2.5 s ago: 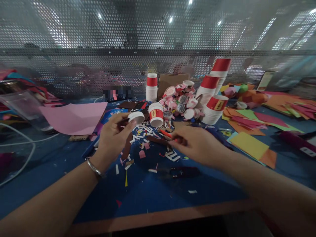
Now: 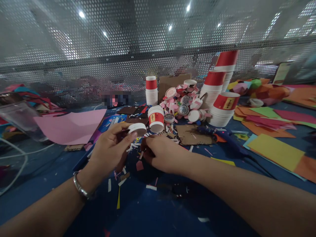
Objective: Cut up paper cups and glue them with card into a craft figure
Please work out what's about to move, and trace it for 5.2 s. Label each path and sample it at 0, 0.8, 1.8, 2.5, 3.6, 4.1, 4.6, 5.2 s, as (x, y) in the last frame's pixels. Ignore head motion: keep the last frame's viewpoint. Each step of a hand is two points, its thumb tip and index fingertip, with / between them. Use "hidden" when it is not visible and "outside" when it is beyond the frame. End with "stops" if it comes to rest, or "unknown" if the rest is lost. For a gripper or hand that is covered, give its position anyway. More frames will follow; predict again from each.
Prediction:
white paper cup bottom: (137, 129) hidden (134, 129) (135, 129) (136, 134) (138, 134) stops
right hand: (147, 154)/(144, 151) (146, 141)/(139, 140) (142, 143)/(135, 144) (144, 144)/(139, 146) (144, 128)/(148, 130) (144, 128)/(148, 131) (143, 127)/(148, 131) (151, 120)/(153, 126)

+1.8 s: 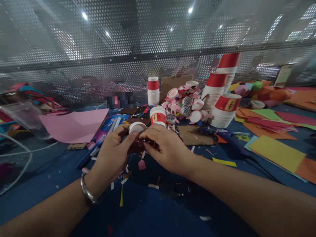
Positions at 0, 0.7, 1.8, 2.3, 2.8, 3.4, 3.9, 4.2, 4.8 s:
white paper cup bottom: (138, 128) (138, 128) (140, 133) (141, 134) (141, 134) (143, 135) (146, 137) (146, 137) (142, 137)
left hand: (142, 129)/(141, 128) (144, 130)/(141, 129) (142, 137)/(142, 133) (144, 138)/(144, 133) (144, 138)/(144, 133) (147, 137)/(145, 134) (148, 139)/(146, 135) stops
right hand: (145, 142)/(139, 143) (147, 143)/(142, 145) (148, 127)/(151, 130) (148, 127)/(151, 131) (147, 126)/(151, 131) (154, 119)/(157, 125) (152, 119)/(153, 130) (147, 126)/(152, 134) (144, 133)/(150, 133)

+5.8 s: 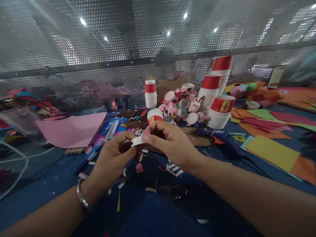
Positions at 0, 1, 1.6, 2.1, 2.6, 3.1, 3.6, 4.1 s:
left hand: (144, 145)/(143, 143) (145, 145)/(144, 141) (142, 145)/(141, 142) (143, 142)/(142, 141) (143, 144)/(140, 146) (144, 144)/(141, 144) (144, 142)/(136, 142) (144, 143)/(137, 142)
right hand: (140, 138)/(147, 138) (140, 139)/(147, 140) (141, 138)/(146, 141) (141, 136)/(143, 138) (140, 137)/(144, 139) (143, 136)/(143, 138) (146, 128)/(146, 131) (143, 130)/(145, 133)

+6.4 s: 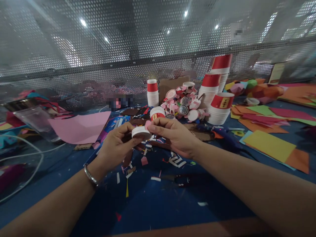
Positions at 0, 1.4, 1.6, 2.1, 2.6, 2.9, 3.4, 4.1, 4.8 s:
white paper cup bottom: (141, 133) (136, 127) (136, 127) (137, 127) (137, 127) (136, 128) (139, 129) (142, 134) (141, 135)
small pink paper piece: (148, 125) (140, 119) (141, 118) (143, 119) hidden hidden hidden hidden hidden
left hand: (146, 137)/(139, 137) (141, 129)/(135, 129) (140, 128)/(135, 129) (142, 130)/(136, 130) (142, 129)/(137, 129) (141, 130)/(136, 128) (142, 131)/(139, 130) (145, 135)/(144, 132) (146, 134)/(144, 132)
right hand: (147, 126)/(152, 129) (146, 161)/(145, 160) (151, 156)/(148, 157) (148, 159)/(144, 162) (148, 160)/(145, 158) (149, 159)/(144, 160) (149, 156)/(147, 157) (148, 158)/(145, 157) (146, 159)/(145, 158)

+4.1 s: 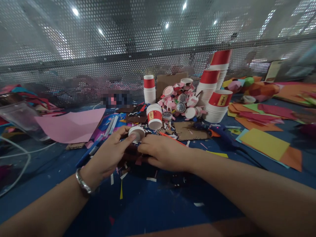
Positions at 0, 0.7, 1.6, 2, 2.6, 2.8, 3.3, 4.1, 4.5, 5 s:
white paper cup bottom: (137, 133) (136, 134) (136, 132) (133, 129) (136, 129) (135, 131) (134, 139) (134, 141) stops
small pink paper piece: (139, 161) (139, 160) hidden hidden (138, 141) stops
left hand: (141, 134)/(140, 131) (141, 133)/(140, 131) (144, 134)/(139, 133) (140, 130)/(135, 132) (135, 133)/(136, 131) (130, 135)/(136, 130) (131, 142)/(141, 137) (131, 146)/(141, 144) (134, 144)/(139, 145) (135, 144)/(139, 146)
right hand: (143, 158)/(141, 157) (142, 159)/(140, 157) (140, 146)/(137, 148) (138, 141)/(139, 142) (138, 145)/(140, 148) (139, 141)/(142, 144) (142, 139)/(144, 142) (143, 142)/(144, 143) stops

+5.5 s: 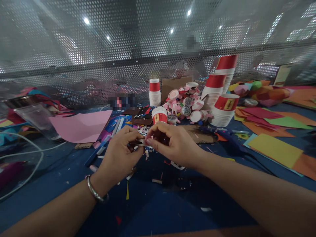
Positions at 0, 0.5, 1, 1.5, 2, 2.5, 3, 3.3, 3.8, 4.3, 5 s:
white paper cup bottom: (142, 142) (144, 137) (143, 136) (141, 136) (145, 141) (149, 142) (152, 142) (147, 135) (148, 130) (144, 134) (140, 131)
small pink paper piece: hidden hidden hidden hidden hidden hidden hidden hidden (140, 124) (144, 130) (149, 138)
small pink paper piece: (148, 140) (144, 134) (144, 133) (142, 131) (148, 138) (149, 137) (150, 135) (141, 125) hidden hidden (152, 128)
left hand: (142, 143)/(147, 144) (144, 140)/(145, 139) (145, 140)/(145, 140) (145, 138)/(141, 140) (148, 145)/(151, 141) (153, 139)/(152, 145) (151, 137)/(151, 143) (140, 127)/(144, 131) (146, 128)/(145, 128) (147, 136)/(138, 135) (141, 130)/(142, 126)
right hand: (148, 141)/(148, 140) (153, 135)/(151, 138) (151, 142)/(143, 137) (151, 141)/(147, 141) (148, 136)/(149, 138) (149, 135)/(153, 138) (149, 131)/(153, 135) (151, 125)/(151, 129) (151, 131)/(152, 126) (154, 127)/(154, 123) (164, 122)/(168, 128)

